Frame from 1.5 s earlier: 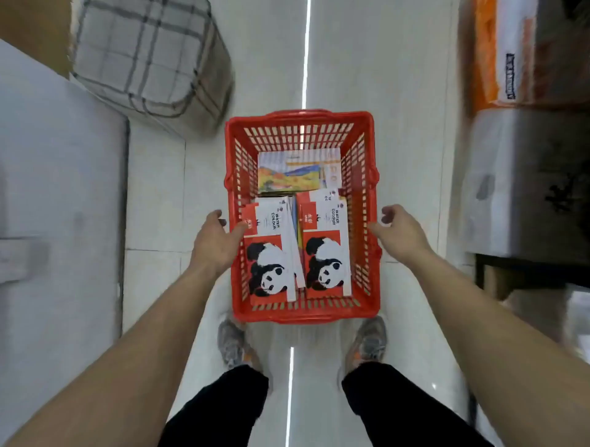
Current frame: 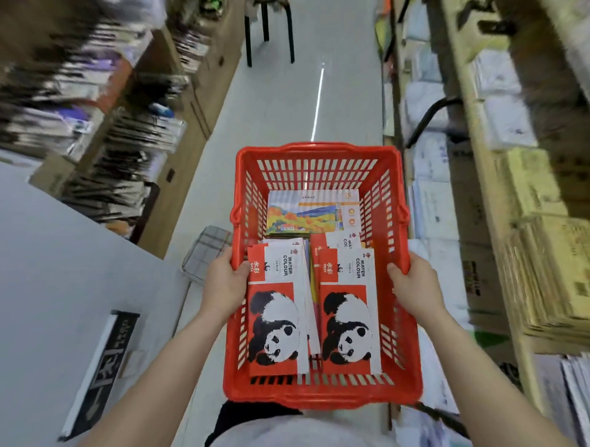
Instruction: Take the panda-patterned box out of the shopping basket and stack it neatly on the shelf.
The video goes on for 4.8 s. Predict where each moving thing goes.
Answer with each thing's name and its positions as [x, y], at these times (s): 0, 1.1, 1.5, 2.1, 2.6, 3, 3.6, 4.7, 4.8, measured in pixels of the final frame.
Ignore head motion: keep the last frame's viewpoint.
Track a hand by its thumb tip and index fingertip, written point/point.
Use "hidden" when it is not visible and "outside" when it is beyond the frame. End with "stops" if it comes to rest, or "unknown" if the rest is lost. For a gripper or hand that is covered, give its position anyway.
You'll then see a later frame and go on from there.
red plastic shopping basket: [321, 275] outside outside outside outside outside stops
bunch of orange-and-white panda watercolour boxes: [276, 309] [277, 2] outside outside outside outside outside outside outside
bunch of orange-and-white panda watercolour boxes: [348, 308] [316, 5] outside outside outside outside stops
left hand: [247, 256]/[252, 252] outside outside outside outside outside outside outside outside
right hand: [392, 264]/[389, 259] outside outside outside outside outside outside stops

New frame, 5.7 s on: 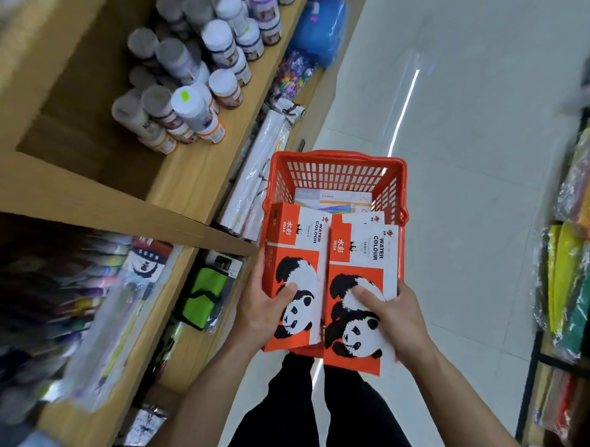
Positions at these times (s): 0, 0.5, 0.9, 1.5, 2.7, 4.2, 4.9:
bunch of orange-and-white panda watercolour boxes: [295, 277] [127, 409] hidden outside outside outside outside
bunch of orange-and-white panda watercolour boxes: [360, 293] [325, 319] [67, 446] outside outside outside outside
left hand: [292, 282]/[271, 244] outside/[9, 374] unknown
right hand: [353, 289]/[364, 276] [304, 332]/[312, 294] outside unknown

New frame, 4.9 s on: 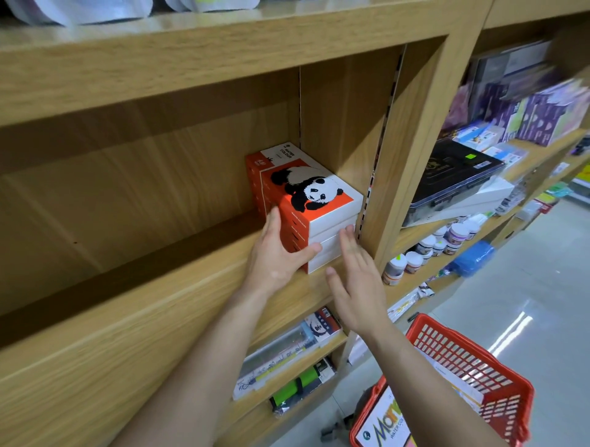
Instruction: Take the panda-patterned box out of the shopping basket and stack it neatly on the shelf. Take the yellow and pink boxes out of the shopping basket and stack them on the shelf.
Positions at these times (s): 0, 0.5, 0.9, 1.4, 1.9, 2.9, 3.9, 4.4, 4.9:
bunch of yellow-and-pink paint boxes: [433, 442] [433, 442] [433, 442] [433, 442] [433, 442] [438, 442] [473, 435] [419, 395] [403, 393]
teal floral HiHi HaHa paint box: hidden hidden hidden hidden hidden hidden [451, 404] [451, 404] [449, 437]
left hand: [324, 243]/[279, 201] [320, 252]/[284, 206] [387, 413]/[382, 388] [399, 391]/[394, 365] [401, 389]/[399, 360] [403, 388]/[399, 360] outside/[445, 425] [402, 401]/[396, 382] [395, 395]/[381, 384]
right hand: [332, 266]/[346, 228] [332, 277]/[350, 238] [458, 412]/[474, 401] [444, 421]/[458, 417] [429, 400]/[440, 413] [426, 405]/[442, 418] [475, 429]/[479, 413] outside outside

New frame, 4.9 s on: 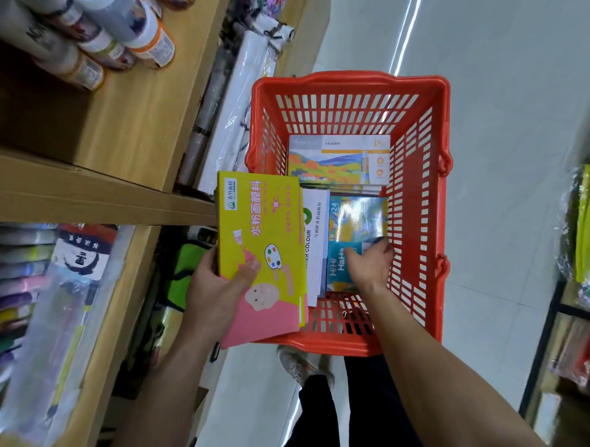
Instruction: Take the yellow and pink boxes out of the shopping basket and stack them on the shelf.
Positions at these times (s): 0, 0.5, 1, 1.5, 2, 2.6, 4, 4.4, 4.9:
bunch of yellow-and-pink paint boxes: [262, 258] [260, 259] [262, 260] [255, 259] [199, 294] [208, 307] hidden hidden hidden
teal floral HiHi HaHa paint box: [356, 243] [357, 244] [371, 246] [367, 249] [281, 260] [310, 267] hidden hidden hidden
left hand: [257, 263]/[243, 250] [254, 264]/[244, 249] [256, 265]/[243, 253] [249, 263]/[237, 255] [180, 308]/[176, 286] [178, 322]/[180, 294] unknown
right hand: [346, 250]/[385, 242] [358, 257]/[373, 253] [347, 250]/[366, 240] [364, 244]/[361, 236] [290, 253]/[296, 229] [335, 255]/[339, 243] unknown

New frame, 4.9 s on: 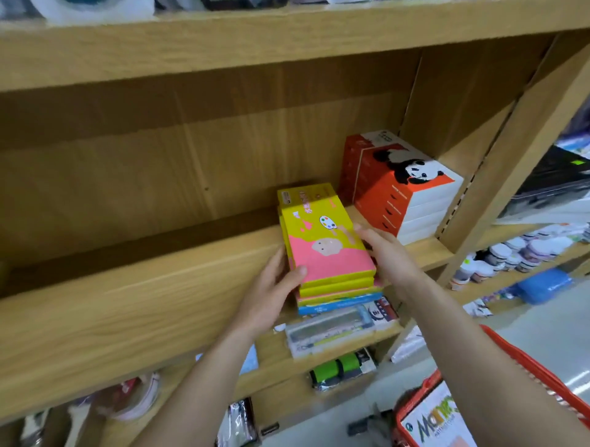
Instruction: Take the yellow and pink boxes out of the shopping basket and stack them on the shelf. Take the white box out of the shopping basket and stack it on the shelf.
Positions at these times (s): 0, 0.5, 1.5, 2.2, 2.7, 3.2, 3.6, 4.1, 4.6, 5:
bunch of yellow-and-pink paint boxes: [323, 240] [345, 207] [349, 200] hidden hidden hidden hidden hidden hidden [349, 202]
teal floral HiHi HaHa paint box: [338, 301] [362, 264] [357, 256] hidden hidden hidden hidden hidden hidden [364, 255]
bunch of white Marie's watercolour boxes: [440, 422] [440, 422] [440, 422] [440, 422] [438, 420] [438, 415] [460, 428] outside [506, 430] [513, 389]
left hand: [310, 269]/[304, 247] [356, 270]/[325, 221] [357, 241]/[321, 203] [433, 404]/[423, 375] [428, 399]/[429, 374] [431, 402]/[433, 375] [435, 399]/[429, 373] outside/[473, 429] [495, 427]/[483, 410] [488, 386]/[484, 359]
right hand: [354, 227]/[343, 232] [397, 246]/[403, 238] [373, 282]/[389, 248] outside [427, 419]/[443, 427] [434, 415]/[456, 420] [459, 429]/[476, 421] outside [508, 436]/[509, 424] [515, 391]/[512, 368]

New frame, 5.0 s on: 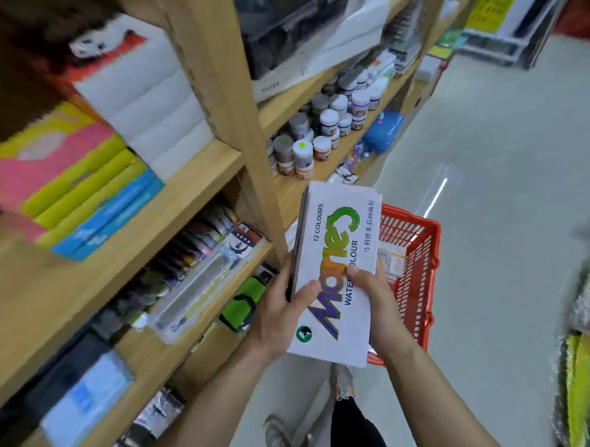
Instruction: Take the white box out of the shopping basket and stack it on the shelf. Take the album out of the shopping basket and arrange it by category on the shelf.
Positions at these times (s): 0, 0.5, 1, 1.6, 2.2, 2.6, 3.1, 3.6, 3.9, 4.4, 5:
bunch of white Marie's watercolour boxes: [336, 273] [53, 353] outside outside outside outside outside outside outside outside hidden
left hand: [317, 281]/[313, 253] outside outside outside outside outside outside outside outside [327, 286]/[317, 266] [330, 275]/[322, 245]
right hand: [343, 270]/[345, 242] outside/[19, 281] outside outside outside outside [21, 313]/[15, 266] [41, 295]/[38, 235] [92, 285]/[97, 236] [380, 279]/[395, 261] [368, 290]/[380, 285]

